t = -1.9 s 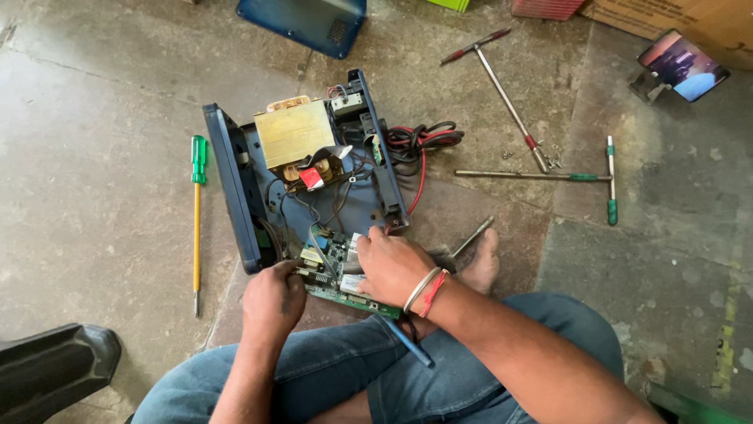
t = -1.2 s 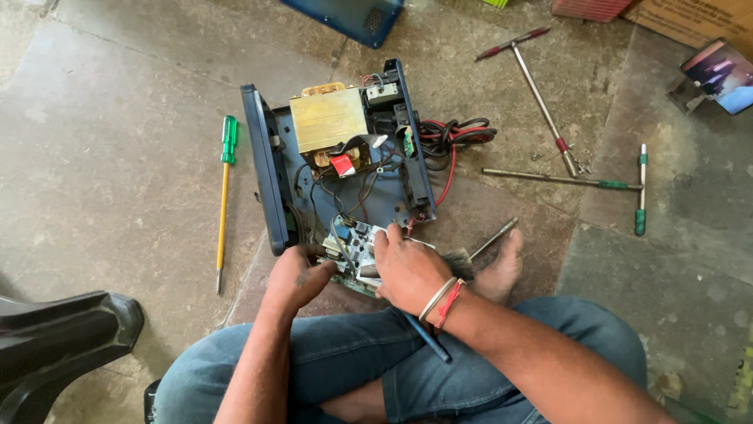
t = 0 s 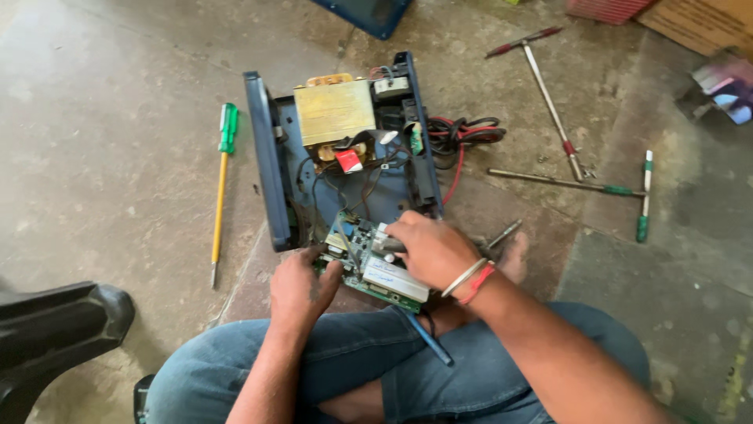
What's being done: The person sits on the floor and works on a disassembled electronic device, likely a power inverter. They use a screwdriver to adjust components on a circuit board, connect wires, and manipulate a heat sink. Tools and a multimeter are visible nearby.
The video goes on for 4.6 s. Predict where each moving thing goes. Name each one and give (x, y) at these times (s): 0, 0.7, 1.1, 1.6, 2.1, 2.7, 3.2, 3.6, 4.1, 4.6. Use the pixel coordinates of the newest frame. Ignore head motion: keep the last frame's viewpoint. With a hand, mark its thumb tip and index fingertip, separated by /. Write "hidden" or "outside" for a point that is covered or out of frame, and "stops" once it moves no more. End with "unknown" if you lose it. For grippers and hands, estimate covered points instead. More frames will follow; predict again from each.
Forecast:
dusting paintbrush: (394, 246) (379, 241) (402, 221) (390, 223) (380, 237) (472, 255) (464, 258) stops
grey wire bundle with white connectors: (306, 231) (290, 237) (315, 223) (311, 224) (307, 230) (312, 227) (306, 226) stops
left hand: (336, 264)/(324, 247) (318, 264)/(302, 260) (342, 254)/(332, 259) (341, 256)/(330, 263) (335, 262)/(321, 258) (338, 260)/(328, 243) (338, 263)/(328, 248) stops
right hand: (402, 252)/(388, 233) (374, 249)/(368, 233) (395, 226)/(396, 215) (387, 232)/(400, 224) (380, 245)/(390, 232) (393, 300)/(397, 220) stops

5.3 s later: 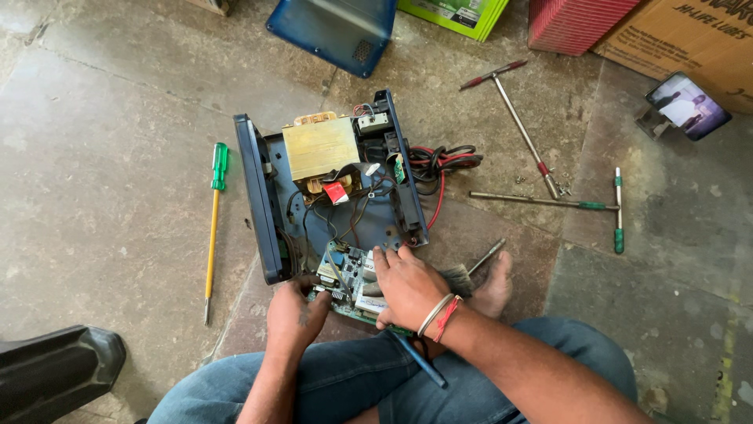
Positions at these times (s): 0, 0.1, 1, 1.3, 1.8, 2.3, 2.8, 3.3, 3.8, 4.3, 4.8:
dusting paintbrush: (451, 280) (450, 281) (449, 280) (448, 280) (449, 281) (448, 280) (445, 280) (437, 279) stops
grey wire bundle with white connectors: (292, 259) (291, 260) (289, 258) (290, 258) (288, 261) (288, 261) (282, 260) (277, 261) (274, 249) (278, 253) (282, 262)
left hand: (326, 295)/(316, 279) (325, 294)/(315, 280) (324, 294)/(314, 282) (320, 297)/(313, 280) (319, 297)/(312, 282) (308, 289)/(312, 278) (301, 279)/(302, 281) (306, 281)/(292, 288) (312, 280)/(295, 277) (313, 281)/(295, 281) (304, 271)/(289, 288)

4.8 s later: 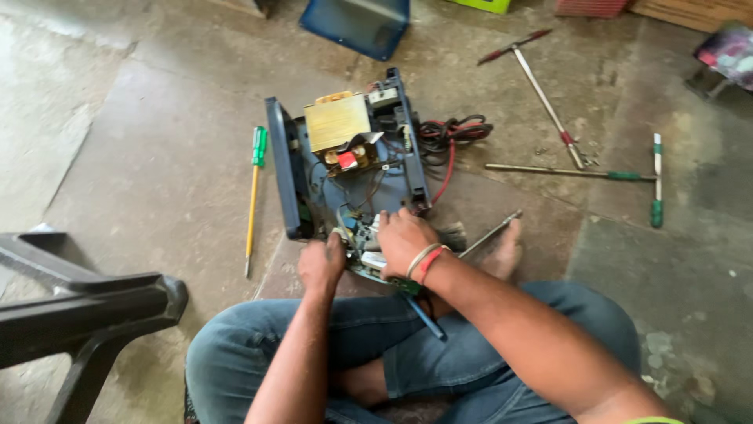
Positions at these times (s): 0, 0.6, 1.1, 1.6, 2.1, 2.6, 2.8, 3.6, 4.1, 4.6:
green circuit board with heat sinks: (371, 250) (366, 250) (358, 251) (358, 249) (349, 243) (371, 266) (370, 267) (368, 270) (365, 270) (363, 275)
dusting paintbrush: (446, 239) (441, 240) (441, 238) (445, 239) (426, 230) (401, 279) (398, 279) (454, 270) stops
grey wire bundle with white connectors: (320, 226) (314, 227) (309, 225) (317, 229) (317, 229) (318, 237) (320, 240) (316, 249) stops
left hand: (337, 234)/(326, 250) (323, 233)/(318, 245) (308, 237)/(314, 245) (302, 252)/(305, 268) (312, 266)/(306, 261) (317, 280)/(318, 250) (325, 279)/(323, 254) (330, 268)/(332, 276) (328, 271)/(333, 273) (323, 269)/(330, 270)
right hand: (385, 276)/(387, 213) (380, 276)/(379, 212) (379, 278)/(381, 213) (379, 273)/(377, 210) (368, 273)/(364, 206) (389, 301)/(396, 238) (389, 301)/(397, 241) (385, 315)/(392, 242) (381, 312)/(391, 242) (386, 317)/(392, 248)

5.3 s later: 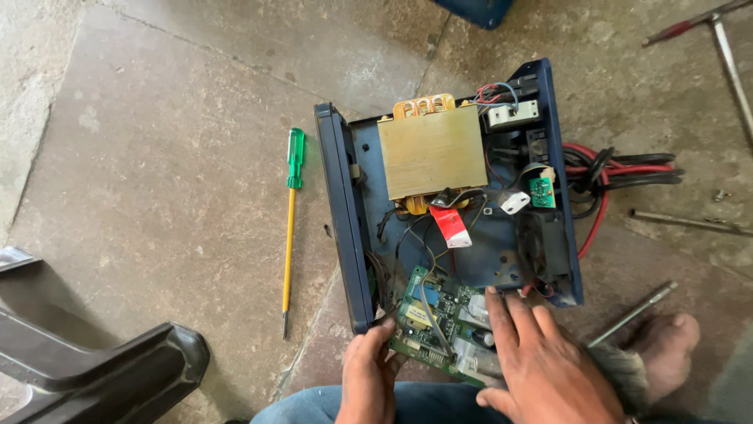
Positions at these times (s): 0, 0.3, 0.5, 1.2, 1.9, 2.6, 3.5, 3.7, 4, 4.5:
green circuit board with heat sinks: (452, 331) (459, 328) (472, 331) (489, 311) (483, 314) (504, 342) (509, 359) (499, 346) (478, 323) (492, 326)
dusting paintbrush: (606, 371) (600, 349) (549, 335) (606, 343) (664, 350) (625, 348) (681, 373) (677, 371) (541, 351) (575, 361)
grey wire bundle with white connectors: (379, 286) (379, 287) (385, 285) (410, 286) (395, 273) (387, 262) (402, 272) (396, 255) (384, 280) (384, 280)
left hand: (384, 324)/(393, 317) (374, 322)/(387, 326) (380, 318)/(393, 322) (434, 318)/(421, 294) (433, 311)/(424, 291) (381, 272)/(402, 269) (395, 264)/(411, 277) (386, 253)/(402, 272) (394, 302)/(392, 250) (330, 270)/(317, 244)
right hand: (484, 400)/(496, 291) (496, 378)/(506, 277) (513, 377)/(520, 265) (578, 313)/(561, 278) (539, 378)/(533, 270) (520, 372)/(533, 283) (526, 373)/(538, 286) (523, 365)/(535, 286) (520, 360)/(536, 281) (557, 355)/(548, 301)

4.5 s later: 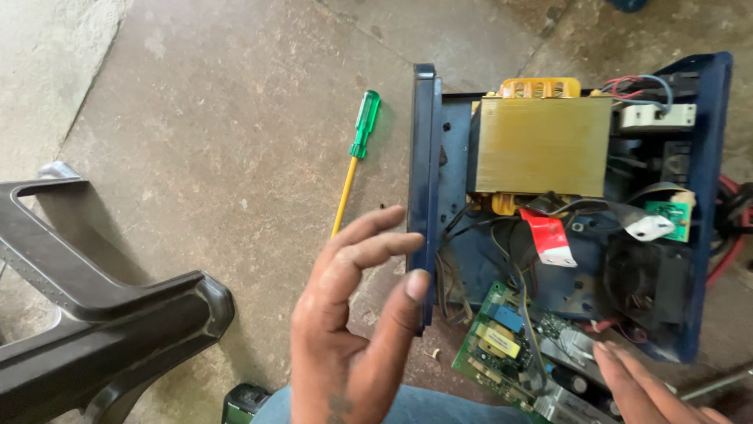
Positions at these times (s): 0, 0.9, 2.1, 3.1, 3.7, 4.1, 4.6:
green circuit board with heat sinks: (527, 359) (532, 373) (574, 417) stops
dusting paintbrush: outside outside outside (493, 319) (504, 312) (508, 296) (549, 292)
grey wire bundle with white connectors: (452, 294) hidden (441, 292) (462, 266) (461, 264) (457, 262) (479, 269)
left hand: (419, 277)/(409, 242) (477, 340)/(469, 297) (469, 303)/(469, 284) (487, 296)/(488, 263) (487, 292)/(486, 262) (484, 294)/(481, 259) (498, 300)/(496, 266)
right hand: (595, 407)/(596, 346) outside/(576, 356) outside (473, 328)/(473, 303) (487, 332)/(479, 301) (489, 307)/(495, 271) (540, 306)/(556, 282)

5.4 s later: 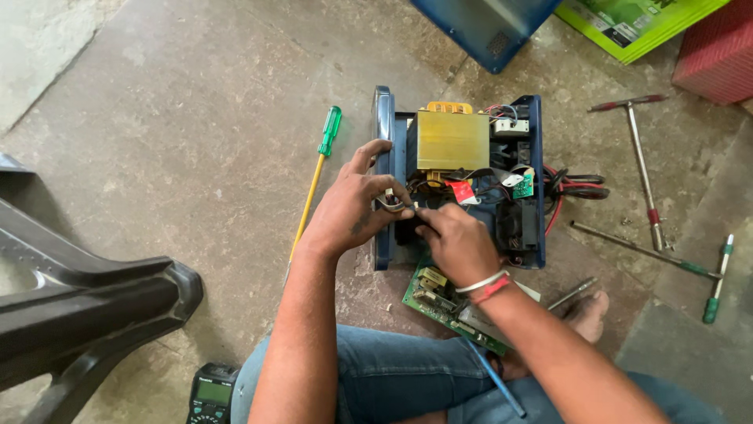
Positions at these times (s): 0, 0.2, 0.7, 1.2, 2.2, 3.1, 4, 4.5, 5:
dusting paintbrush: (419, 227) (424, 230) (411, 244) (417, 238) (419, 225) (408, 255) (409, 244) (420, 230) (408, 225)
right hand: (419, 230)/(420, 214) (428, 235)/(429, 217) (410, 245)/(414, 231) (415, 248)/(417, 230) (425, 234)/(420, 219) (434, 270)/(413, 266) (408, 251)/(409, 240) (425, 239)/(420, 233) (410, 227)/(406, 217)

